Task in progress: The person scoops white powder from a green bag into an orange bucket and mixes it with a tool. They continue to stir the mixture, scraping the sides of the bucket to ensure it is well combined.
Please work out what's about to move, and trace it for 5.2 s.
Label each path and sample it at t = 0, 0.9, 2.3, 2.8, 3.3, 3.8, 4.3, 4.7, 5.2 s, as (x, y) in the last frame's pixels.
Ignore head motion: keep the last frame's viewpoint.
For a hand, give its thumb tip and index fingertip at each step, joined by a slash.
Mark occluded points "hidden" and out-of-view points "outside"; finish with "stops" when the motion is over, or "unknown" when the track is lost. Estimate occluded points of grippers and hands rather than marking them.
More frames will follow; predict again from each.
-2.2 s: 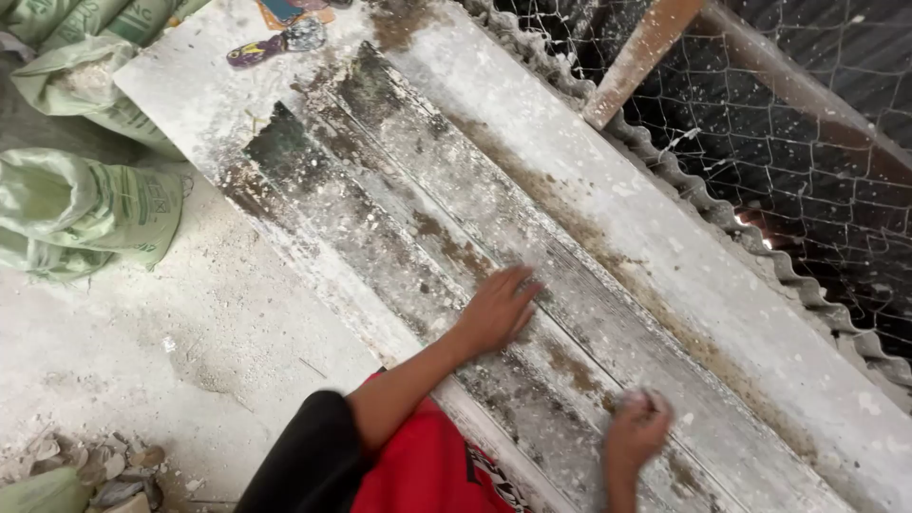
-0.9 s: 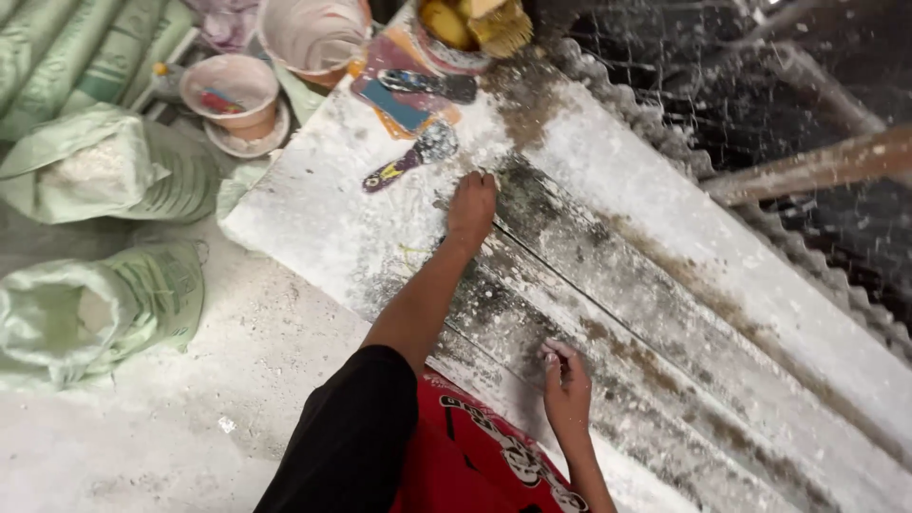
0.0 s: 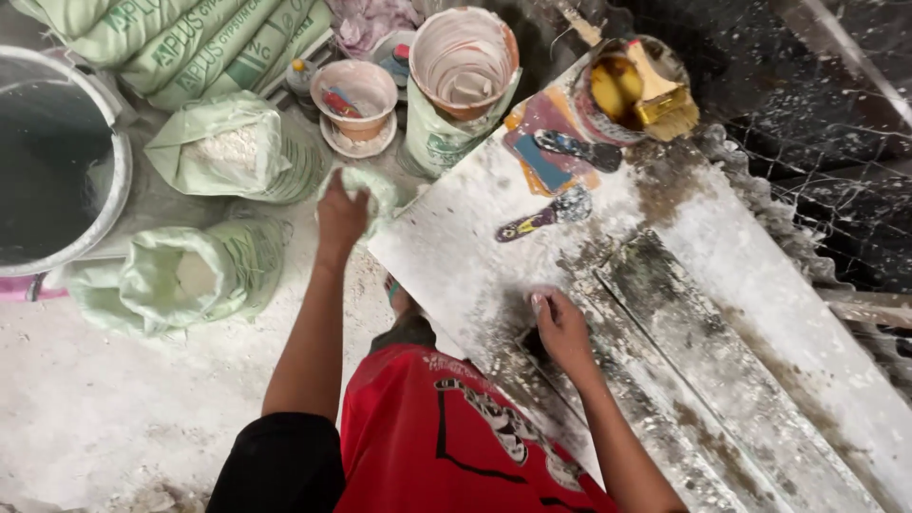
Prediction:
putty knife with purple and yellow handle: (544, 217) (491, 205) (429, 151) (450, 177) (350, 151) (518, 250) hidden hidden hidden
large orange bucket coated with plaster: (465, 63) (465, 63) (465, 63) (380, 24) outside outside (430, 183) (396, 165) (384, 143)
small white rectangular scoop cup: (469, 90) (469, 90) (469, 90) (387, 64) (239, 41) (324, 71) (433, 209) (414, 199) (432, 168)
left hand: (365, 191)/(341, 169) (341, 173)/(331, 157) (396, 125)/(398, 138) (351, 107)/(347, 110) (195, 115)/(189, 119) (254, 140)/(255, 145) (352, 229)/(344, 231) (351, 255)/(350, 264) (336, 138)/(330, 126)
right hand: (538, 301)/(530, 297) (468, 225)/(476, 210) (417, 193)/(421, 176) (444, 216)/(444, 202) (361, 203)/(360, 189) (510, 292)/(533, 261) (467, 287)/(489, 266) (429, 205)/(456, 177) (415, 194)/(464, 162)

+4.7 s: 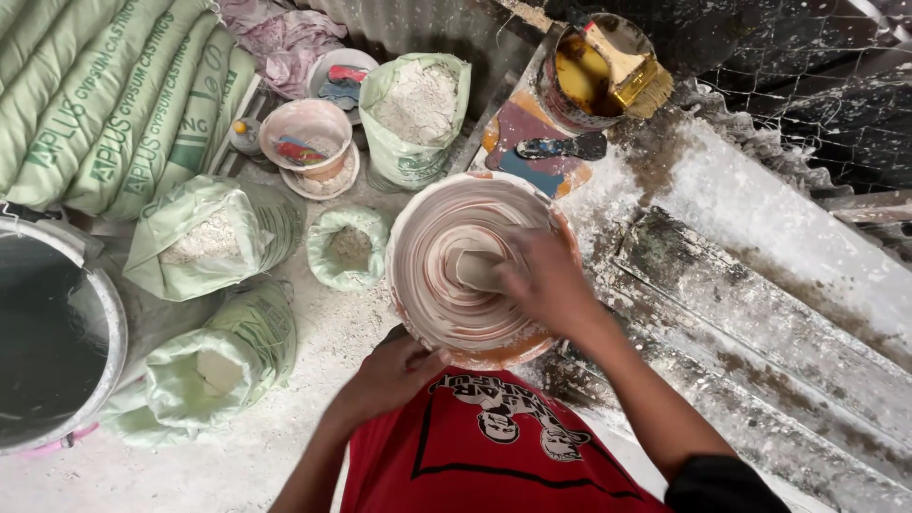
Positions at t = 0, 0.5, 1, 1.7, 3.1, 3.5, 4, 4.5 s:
large orange bucket coated with plaster: (482, 269) (488, 280) (486, 274) (483, 270) (472, 265) (489, 265) (490, 253) (485, 280)
small white rectangular scoop cup: (482, 271) (502, 245) (623, 198) (610, 197) stops
left hand: (441, 349)/(435, 351) (401, 249)/(380, 227) (418, 228)/(399, 208) (432, 197)/(423, 186) (383, 191)/(362, 157) (469, 208)/(445, 173) (452, 266)/(438, 227) (432, 340)/(398, 314)
right hand: (499, 272)/(514, 232) (498, 281)/(525, 221) (639, 192)/(619, 195) (548, 252)/(559, 218) (511, 195)/(521, 155) (539, 267)/(548, 238) (541, 204)/(539, 170) (526, 217)/(526, 171)

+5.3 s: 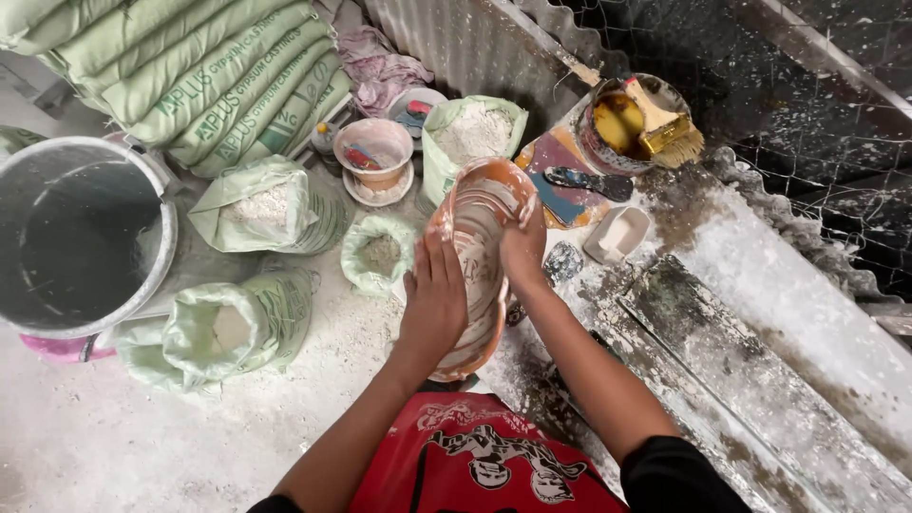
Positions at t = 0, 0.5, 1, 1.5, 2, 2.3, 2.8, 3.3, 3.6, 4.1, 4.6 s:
putty knife with purple and yellow handle: (550, 276) (564, 283) (578, 290) (434, 258) (424, 240) (420, 253) (446, 321) (417, 286) (438, 314) (423, 283) (417, 273)
large orange bucket coated with plaster: (477, 268) (443, 276) (433, 276) (440, 272) (436, 258) (432, 267) (430, 274) (431, 285) (435, 297) (436, 292) (434, 300)
left hand: (457, 286)/(438, 239) (385, 319)/(360, 279) (423, 314)/(394, 271) (443, 255)/(443, 234) (439, 249)/(439, 231) (445, 268)/(452, 247) (469, 306)/(477, 268) (444, 283)/(453, 270) (465, 319)/(483, 305) (436, 271)/(441, 268) (422, 266)/(440, 247)
right hand: (507, 217)/(515, 191) (531, 221)/(532, 213) (557, 335)/(583, 310) (532, 229)/(537, 203) (499, 206)/(502, 190) (494, 206)/(489, 192) (484, 205)/(470, 204) (477, 208)/(475, 197) (469, 212)/(464, 204) (506, 252)/(503, 233) (480, 231)/(466, 220)

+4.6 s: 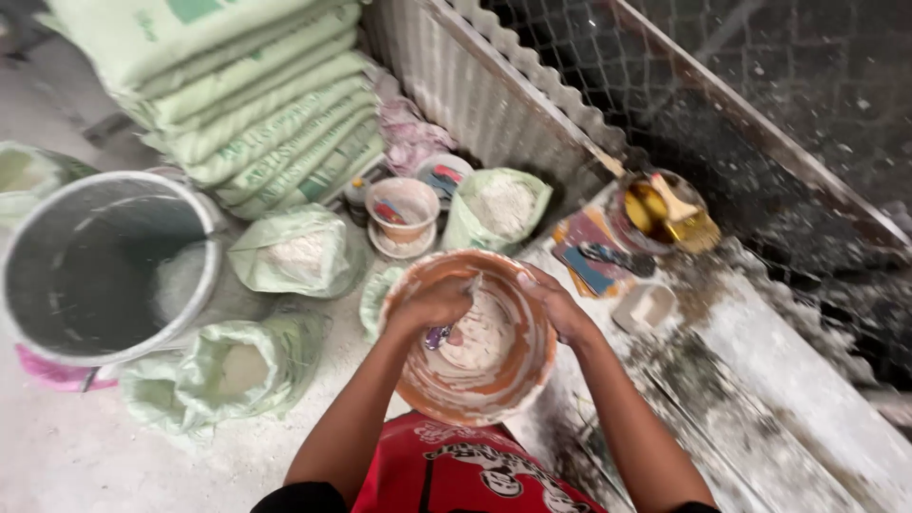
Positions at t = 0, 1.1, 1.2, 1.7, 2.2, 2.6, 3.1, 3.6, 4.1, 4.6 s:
putty knife with purple and yellow handle: (455, 309) (440, 297) (457, 301) (467, 323) (465, 313) (463, 304) (439, 287) (450, 304) (472, 324) (476, 329)
large orange bucket coated with plaster: (469, 336) (461, 314) (458, 318) (457, 311) (458, 314) (460, 314) (462, 312) (462, 320) (461, 319) (467, 337)
left hand: (463, 302)/(476, 287) (449, 284)/(453, 269) (468, 293)/(467, 266) (498, 309)/(507, 287) (490, 299)/(495, 273) (483, 293)/(495, 266) (481, 285)/(488, 262) (472, 292)/(483, 267) (496, 319)/(515, 310) (494, 332)/(513, 334)
right hand: (521, 275)/(504, 265) (501, 244)/(494, 235) (491, 244)/(484, 235) (492, 245)/(483, 231) (501, 245)/(494, 234) (504, 246)/(498, 235) (511, 248)/(504, 237) (509, 255)/(504, 243) (507, 255)/(503, 247) (502, 263)/(494, 258)

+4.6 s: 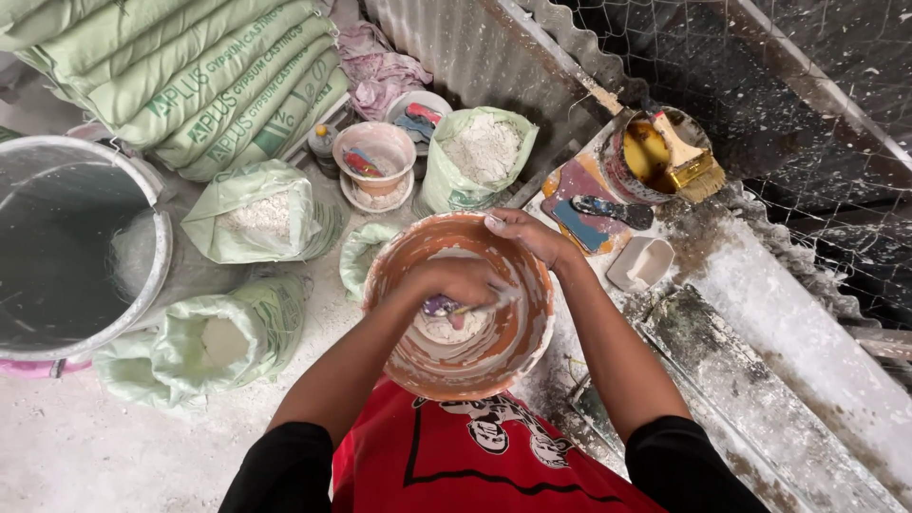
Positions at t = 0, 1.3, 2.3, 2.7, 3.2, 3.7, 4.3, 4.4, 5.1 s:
putty knife with purple and yellow handle: (467, 302) (468, 294) (462, 311) (456, 288) (497, 315) (459, 286) (501, 322) (476, 305) (528, 278)
left hand: (488, 306)/(507, 303) (497, 293)/(513, 277) (488, 314)/(511, 302) (473, 275)/(485, 257) (501, 317)/(514, 288) (480, 268)/(480, 268) (512, 304)/(529, 278) (498, 285)/(492, 294) (535, 278)/(533, 267)
right hand: (490, 223)/(481, 214) (535, 245)/(526, 236) (505, 224)/(490, 216) (526, 234)/(507, 222) (541, 247)/(522, 233) (537, 223)/(514, 220) (520, 212)/(499, 221) (517, 214)/(496, 226) (579, 231)/(534, 232)

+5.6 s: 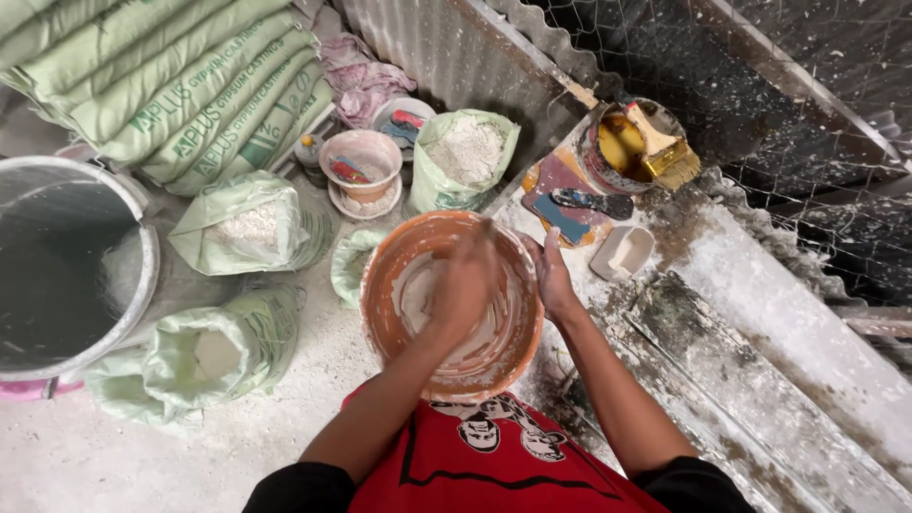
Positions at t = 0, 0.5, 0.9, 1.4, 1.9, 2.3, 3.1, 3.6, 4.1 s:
putty knife with purple and yellow handle: (473, 259) (485, 269) (512, 274) (518, 264) (488, 260) (498, 310) (484, 295) (465, 303) (465, 305)
left hand: (490, 250)/(485, 226) (491, 268)/(487, 251) (516, 273)/(520, 263) (518, 272)/(518, 242) (492, 266)/(482, 235) (512, 306)/(519, 275) (508, 291)/(519, 286) (491, 291)/(498, 263) (470, 293)/(462, 265)
right hand: (556, 229)/(509, 232) (553, 227)/(506, 228) (527, 278)/(521, 252) (523, 270)/(514, 249) (525, 268)/(520, 247) (530, 239)/(508, 237) (506, 264)/(496, 242) (492, 259)/(482, 241) (525, 253)/(504, 242)

